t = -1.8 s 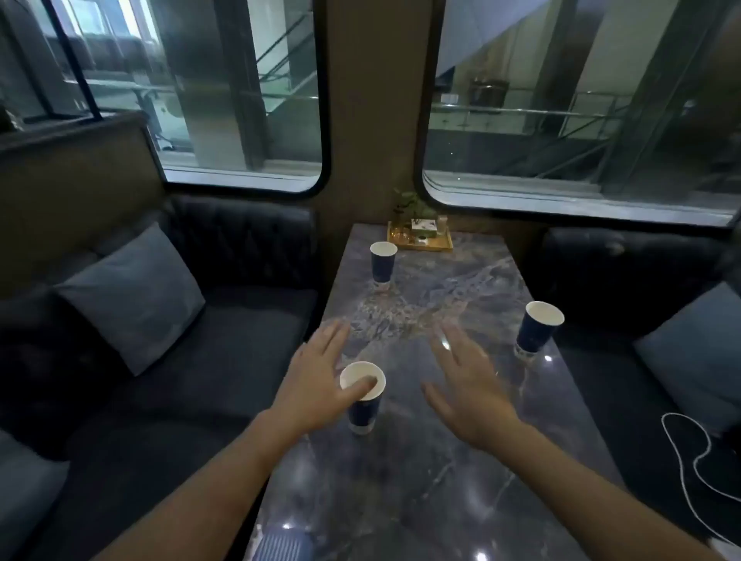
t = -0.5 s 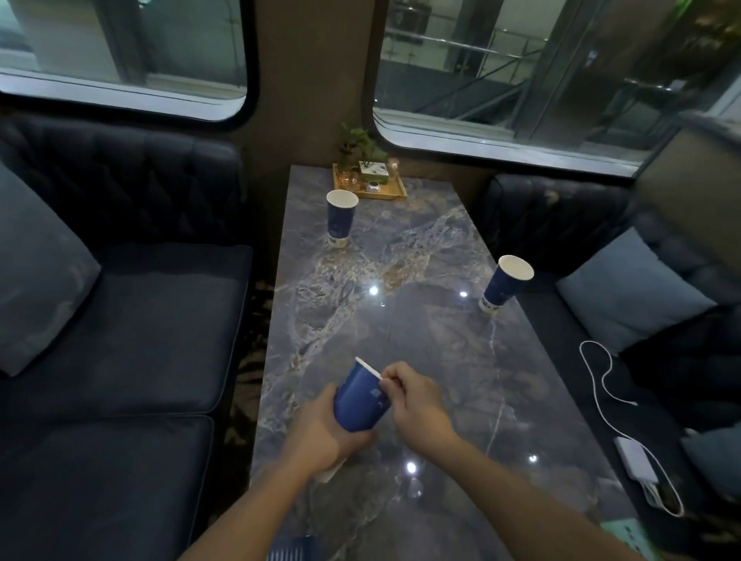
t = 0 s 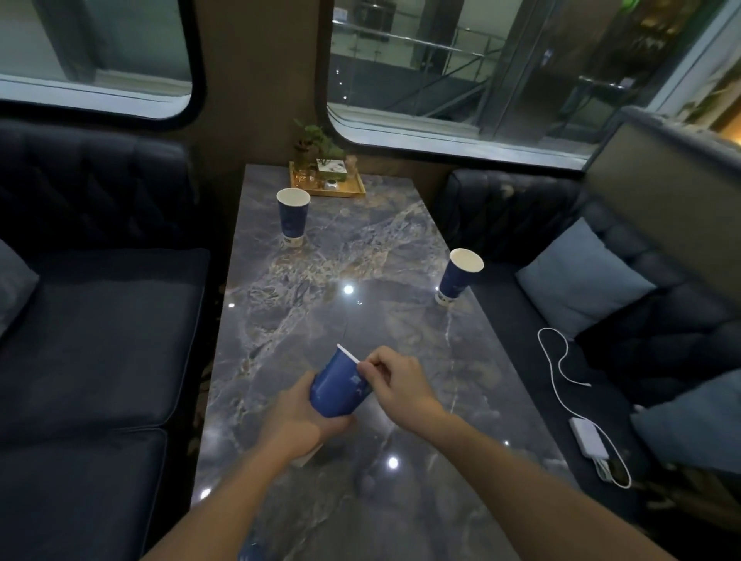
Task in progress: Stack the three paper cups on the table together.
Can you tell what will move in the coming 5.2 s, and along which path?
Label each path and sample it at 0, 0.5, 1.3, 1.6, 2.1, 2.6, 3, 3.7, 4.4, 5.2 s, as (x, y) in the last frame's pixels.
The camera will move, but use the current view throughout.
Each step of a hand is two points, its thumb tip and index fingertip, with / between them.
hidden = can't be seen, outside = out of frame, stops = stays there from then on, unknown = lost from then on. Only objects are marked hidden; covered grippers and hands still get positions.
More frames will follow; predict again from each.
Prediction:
blue paper cup: (332, 396) (364, 354) (356, 329) (352, 331) (346, 337) (332, 359) (319, 383) (294, 431) (265, 442) (246, 387)
blue paper cup: (457, 276) (457, 276) (455, 272) (455, 274) (437, 279) (408, 283) (376, 309) (343, 353) (301, 372) (279, 339)
left hand: (357, 422)/(332, 390) (379, 380)/(360, 354) (372, 350)/(354, 327) (370, 350)/(350, 330) (363, 357)/(343, 335) (353, 382)/(331, 356) (343, 408)/(318, 373) (317, 437)/(303, 405) (293, 449)/(287, 407) (274, 392)/(263, 365)
right hand: (360, 363)/(366, 373) (431, 325)/(432, 332) (460, 269)/(463, 265) (460, 273)/(456, 273) (452, 273)/(453, 276) (440, 276)/(438, 274) (416, 297)/(412, 296) (385, 340)/(378, 341) (310, 396)/(304, 398) (289, 350)/(288, 357)

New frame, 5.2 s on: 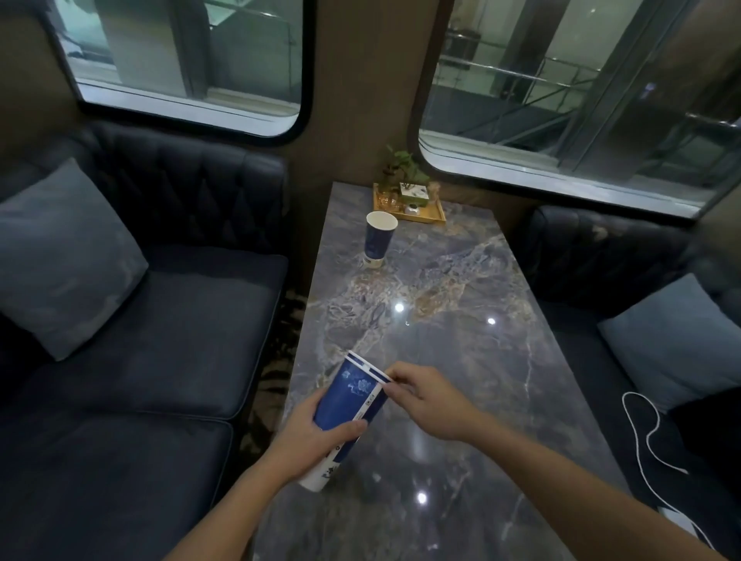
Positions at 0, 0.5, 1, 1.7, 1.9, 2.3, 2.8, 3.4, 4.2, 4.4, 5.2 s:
blue paper cup: (343, 416) (331, 345) (332, 315) (330, 326) (336, 333) (336, 374) (327, 430) (320, 460) (336, 492) (331, 501) (345, 552)
blue paper cup: (367, 367) (344, 308) (343, 285) (340, 296) (347, 298) (352, 327) (348, 370) (347, 395) (373, 416) (367, 420) (392, 476)
blue paper cup: (379, 237) (379, 237) (379, 237) (377, 242) (384, 238) (389, 249) (407, 309) (407, 333) (379, 388) (374, 396) (399, 457)
left hand: (368, 427)/(353, 393) (347, 348)/(335, 335) (347, 317)/(335, 307) (344, 327)/(334, 316) (351, 335)/(340, 322) (355, 379)/(342, 358) (350, 439)/(335, 404) (345, 473)/(331, 426) (352, 499)/(361, 461) (355, 509)/(360, 468) (362, 550)/(370, 525)
right hand: (385, 384)/(382, 391) (382, 300)/(381, 308) (385, 245)/(381, 234) (383, 236)/(381, 238) (394, 234)/(391, 235) (413, 245)/(411, 245) (432, 283)/(457, 315) (455, 302)/(461, 344) (396, 400)/(382, 408) (372, 435)/(359, 389) (377, 485)/(378, 438)

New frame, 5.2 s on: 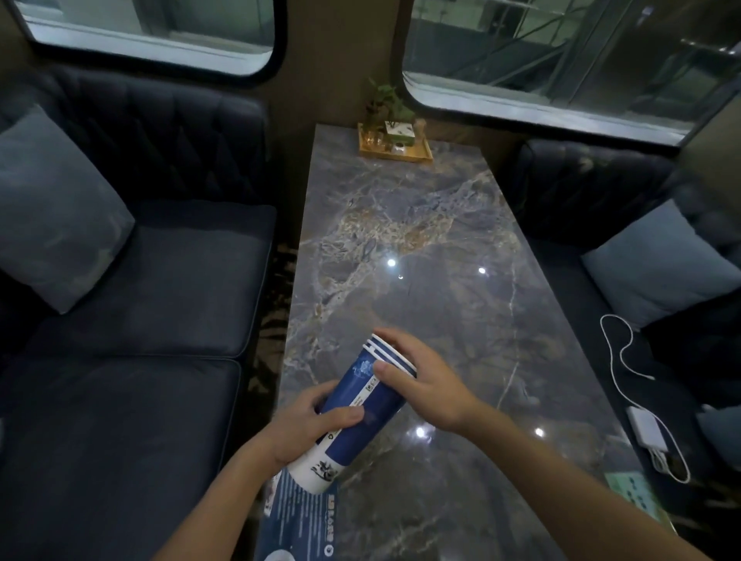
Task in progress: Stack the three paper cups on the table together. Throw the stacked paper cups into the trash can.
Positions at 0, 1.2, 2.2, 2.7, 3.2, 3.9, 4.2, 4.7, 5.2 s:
blue paper cup: (351, 416) outside outside outside outside outside outside outside outside
blue paper cup: (388, 357) outside outside outside outside outside outside outside outside
blue paper cup: (394, 350) outside outside outside outside outside outside outside outside
left hand: (365, 411)/(371, 400) outside outside outside outside outside outside outside outside
right hand: (375, 363)/(374, 330) outside outside outside outside outside outside outside outside

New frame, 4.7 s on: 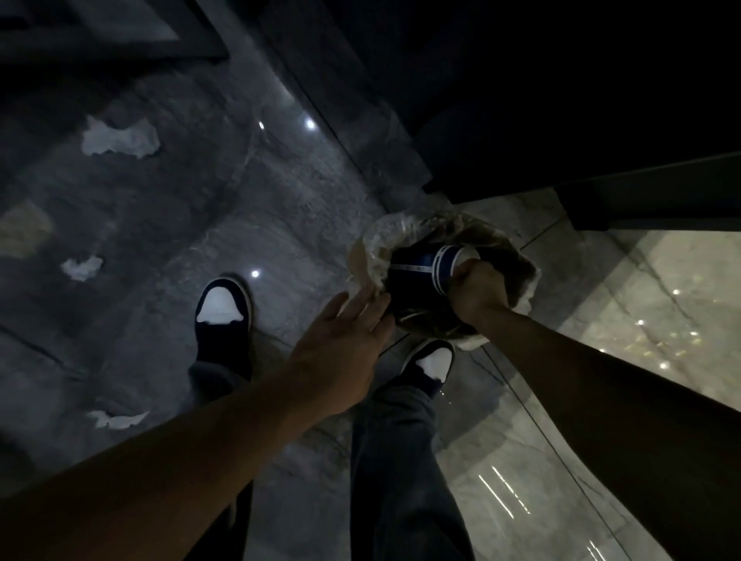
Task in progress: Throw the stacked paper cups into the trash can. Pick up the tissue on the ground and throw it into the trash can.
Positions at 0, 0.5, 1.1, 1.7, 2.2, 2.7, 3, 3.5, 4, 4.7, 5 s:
small crumpled tissue wad: hidden hidden (102, 495) (102, 495) (102, 495) (102, 495) (102, 495) (100, 495) (104, 481) outside outside
long twisted tissue strip: (117, 420) (117, 420) (117, 420) (117, 420) (117, 420) (117, 420) (117, 420) (117, 420) (106, 419) (10, 361) (7, 333)
left hand: (370, 360)/(390, 308) (327, 358)/(341, 311) (120, 458)/(133, 495) outside outside (29, 501)/(38, 499) (55, 493)/(56, 499) (105, 489)/(93, 490) (103, 477)/(97, 480) outside outside
right hand: (457, 276)/(458, 276) (468, 280)/(468, 290) (312, 294)/(340, 334) (26, 433)/(50, 435) (5, 423)/(4, 434) (59, 377)/(63, 372) (58, 377)/(59, 372) (113, 419)/(100, 433) (140, 408)/(118, 428) (36, 363)/outside (47, 328)/outside

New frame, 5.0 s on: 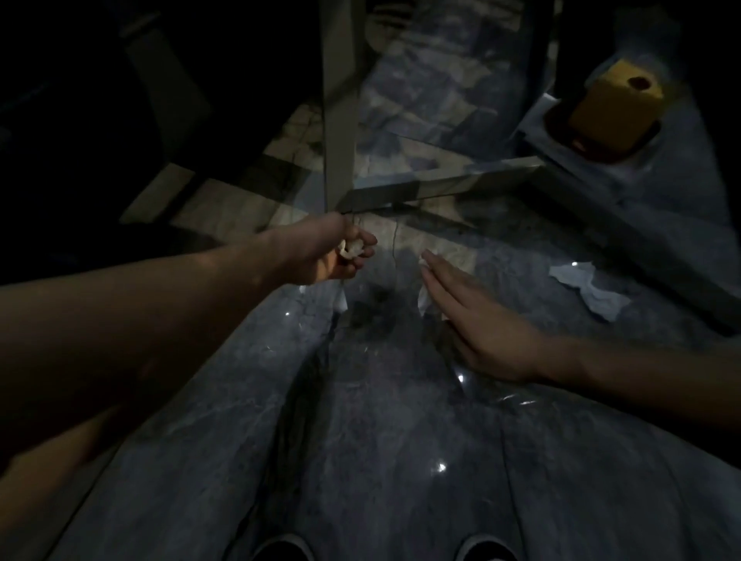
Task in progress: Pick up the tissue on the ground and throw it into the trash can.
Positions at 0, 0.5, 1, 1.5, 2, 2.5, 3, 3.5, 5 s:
long twisted tissue strip: (424, 291) (389, 312) (381, 313) (375, 314) (378, 309) (421, 316) (426, 316) (441, 319) hidden
small white tissue piece: (452, 309) (452, 309) (452, 309) (447, 309) (475, 325) (545, 323) (577, 310) hidden hidden
large bow-shaped white tissue: (589, 290) (589, 290) (589, 290) (589, 290) (589, 290) (589, 290) (589, 290) (576, 298) hidden
left hand: (354, 238)/(371, 244) (406, 266)/(415, 295) (392, 268)/(400, 289) (393, 280)/(400, 298) (409, 265)/(415, 289) (451, 278)/(450, 301) (457, 279)/(455, 303) (469, 283)/(468, 306) unknown
right hand: (443, 322)/(425, 263) (413, 342)/(380, 297) (479, 337)/(450, 299) (467, 354)/(445, 317) (483, 346)/(477, 342) (552, 327)/(565, 326) (583, 310)/(573, 299) (583, 322)/(575, 315) unknown

